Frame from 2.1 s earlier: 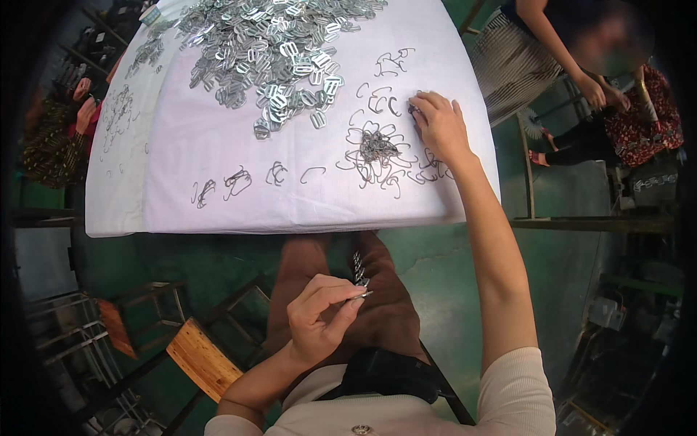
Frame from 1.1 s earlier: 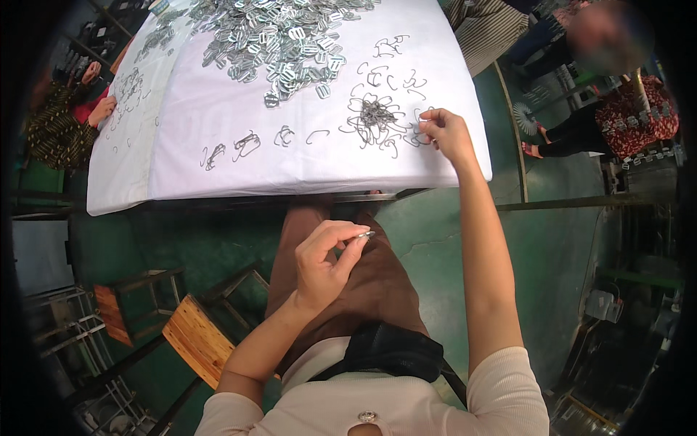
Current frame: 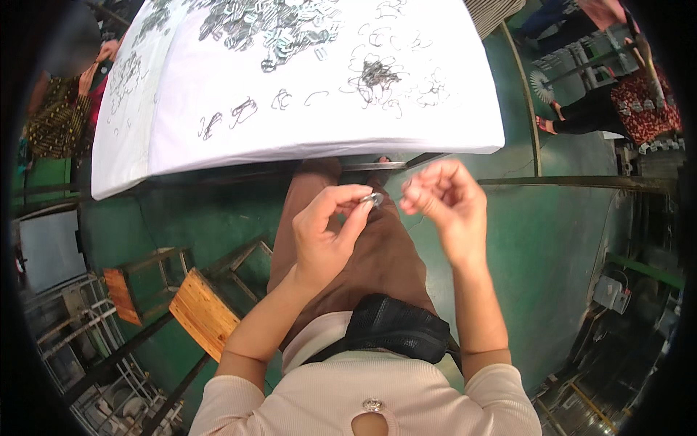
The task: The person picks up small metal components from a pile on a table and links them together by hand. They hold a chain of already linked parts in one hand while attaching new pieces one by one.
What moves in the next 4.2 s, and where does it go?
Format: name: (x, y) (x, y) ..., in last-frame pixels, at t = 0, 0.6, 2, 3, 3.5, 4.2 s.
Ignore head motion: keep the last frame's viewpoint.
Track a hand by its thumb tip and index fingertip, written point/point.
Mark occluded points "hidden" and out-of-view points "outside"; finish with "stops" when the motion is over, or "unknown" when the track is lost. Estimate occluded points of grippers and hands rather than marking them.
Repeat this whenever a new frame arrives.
chain of linked metal buckles and hooks: (374, 199) (379, 191) (375, 181) (348, 173) (374, 184) (383, 200)
curved wire hook: (401, 196) (410, 194) (383, 182) hidden hidden hidden
left hand: (361, 207)/(361, 192) (304, 122)/(304, 107) (375, 165)/(374, 153) (364, 202)/(374, 191) (371, 203)/(377, 195) (370, 204)/(373, 179)
right hand: (413, 185)/(421, 174) (410, 206)/(428, 207) (394, 188)/(401, 190) (393, 53)/(403, 54) (392, 50)/(399, 51) (399, 207)/(419, 204)

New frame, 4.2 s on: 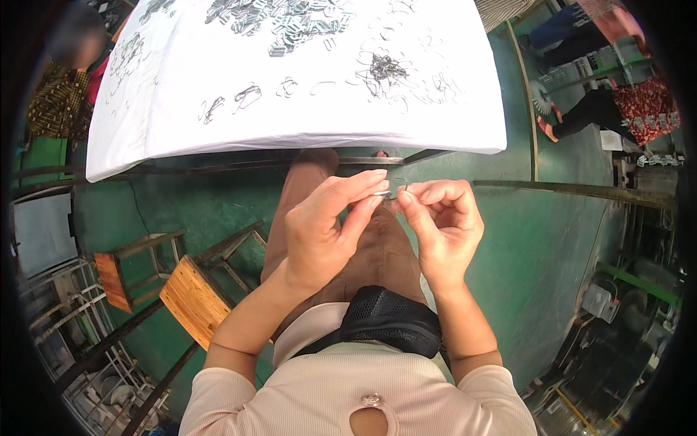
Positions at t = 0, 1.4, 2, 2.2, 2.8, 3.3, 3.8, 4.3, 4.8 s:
chain of linked metal buckles and hooks: (387, 194) (380, 183) (390, 183) (385, 165) (370, 185) (388, 189) (378, 174) (372, 171) (369, 186)
slotted silver buckle: hidden (372, 148) (389, 177) (386, 182) (370, 185) hidden hidden hidden hidden
slotted silver buckle: hidden hidden hidden hidden hidden hidden hidden (365, 141) (368, 181)
curved wire hook: hidden hidden hidden hidden (430, 98) (401, 176) (398, 189) (383, 183) hidden
left hand: (373, 197)/(379, 173) (363, 146)/(369, 132) (377, 181)/(381, 168) (373, 189)/(380, 174) (361, 191)/(364, 176) (368, 193)/(370, 179) (332, 50)/(319, 41) (360, 146)/(365, 133) (362, 189)/(370, 166)
right hand: (402, 202)/(422, 200) (393, 191)/(409, 198) (403, 183)/(414, 177) (448, 109)/(450, 104) (436, 100)/(435, 102) (406, 188)/(424, 183) (402, 201)/(422, 202) (386, 192)/(404, 190) (377, 206)/(392, 211)

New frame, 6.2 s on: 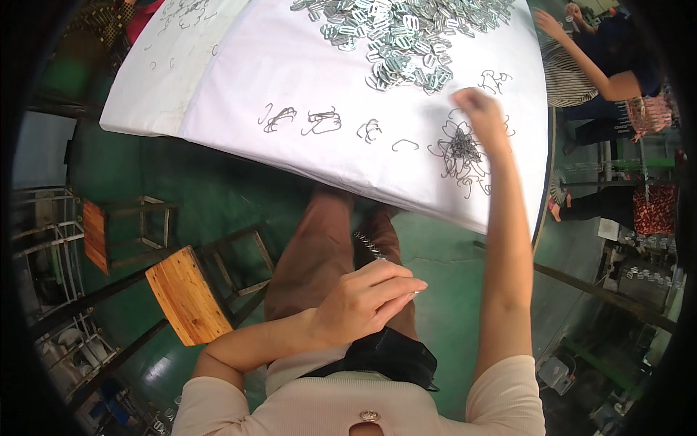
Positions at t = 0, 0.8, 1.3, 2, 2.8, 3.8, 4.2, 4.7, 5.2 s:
chain of linked metal buckles and hooks: (370, 246) (415, 251) (421, 257) (420, 249) (437, 256) (445, 277) (453, 285) (450, 262) (448, 262)
tangled clump of wire hooks: (463, 147) (496, 136) (496, 143) stops
curved wire hook: hidden hidden hidden hidden hidden (480, 271) (470, 278) (461, 282) (454, 277)
left hand: (407, 293)/(422, 284) (417, 296)/(432, 288) (420, 296)/(436, 288) (418, 289)/(434, 283) (427, 288)/(446, 283) (433, 275)/(455, 268) (437, 283)/(463, 272) (413, 74)/(417, 60) (405, 73)/(412, 68)
right hand: (452, 97)/(452, 101) (507, 131)/(508, 126) (482, 140)/(482, 139) (492, 150)/(488, 150) (481, 146)/(484, 143) (478, 272)/(487, 264) (466, 290)/(480, 295) (457, 290)/(472, 297) (451, 284)/(464, 292)

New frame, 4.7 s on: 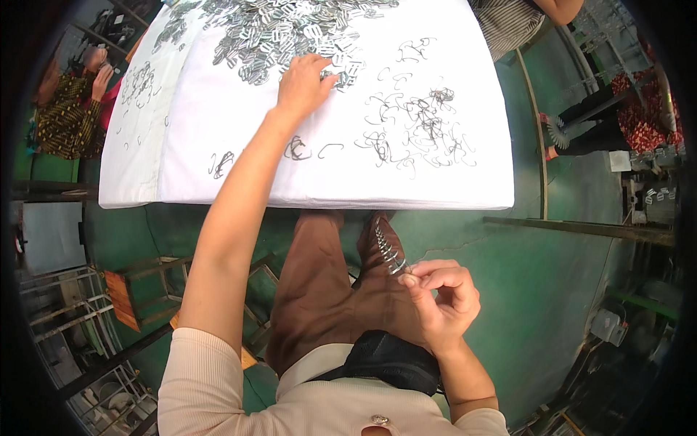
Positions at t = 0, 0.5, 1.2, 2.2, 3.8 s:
chain of linked metal buckles and hooks: (389, 251) (386, 251) (387, 269) (375, 229) (379, 258)
left hand: (330, 78)/(330, 63) (320, 81)/(326, 74) (378, 267)/(384, 257) (371, 260)/(376, 251) (357, 217)/(361, 208)
right hand: (407, 278)/(423, 283) (398, 273)/(413, 279) (390, 277)/(402, 279) (444, 112)/(444, 108) (410, 266)/(427, 274)

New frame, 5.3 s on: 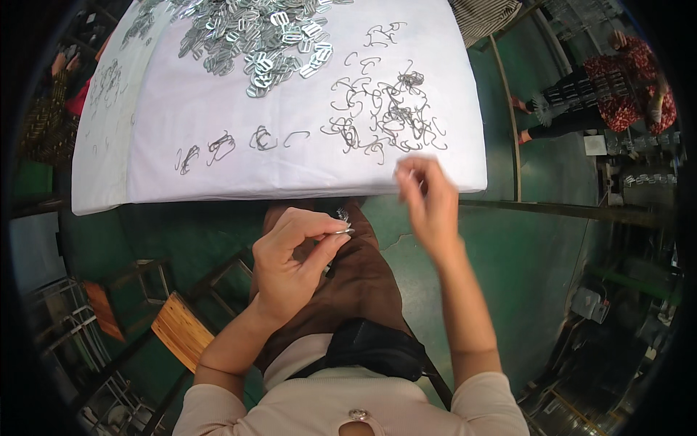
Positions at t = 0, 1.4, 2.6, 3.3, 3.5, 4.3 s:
chain of linked metal buckles and hooks: (343, 221) (371, 249) outside outside outside outside
left hand: (339, 237)/(337, 225) (361, 258)/(363, 244) (366, 170)/(393, 147) (353, 150)/(389, 135) (354, 150)/(390, 137) (349, 147)/(383, 134)
right hand: (398, 174)/(403, 169) (391, 261)/(411, 252) unknown

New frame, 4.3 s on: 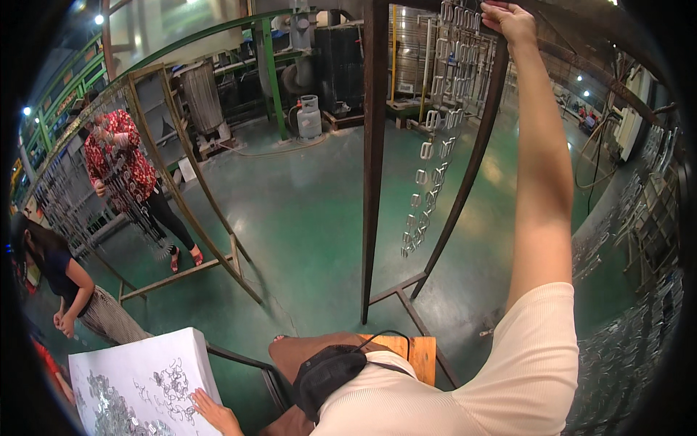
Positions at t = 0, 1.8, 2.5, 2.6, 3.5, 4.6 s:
chain of linked metal buckles and hooks: (429, 142) (434, 188) hidden hidden hidden hidden
slotted silver buckle: hidden hidden hidden hidden (166, 423) outside
curved wire hook: hidden hidden hidden hidden (184, 414) outside
right hand: (487, 5)/(491, 2) (424, 258)/(427, 258) (395, 302)/(398, 302) (366, 293)/(370, 291) (185, 414)/(186, 409) (162, 377)/(156, 373)

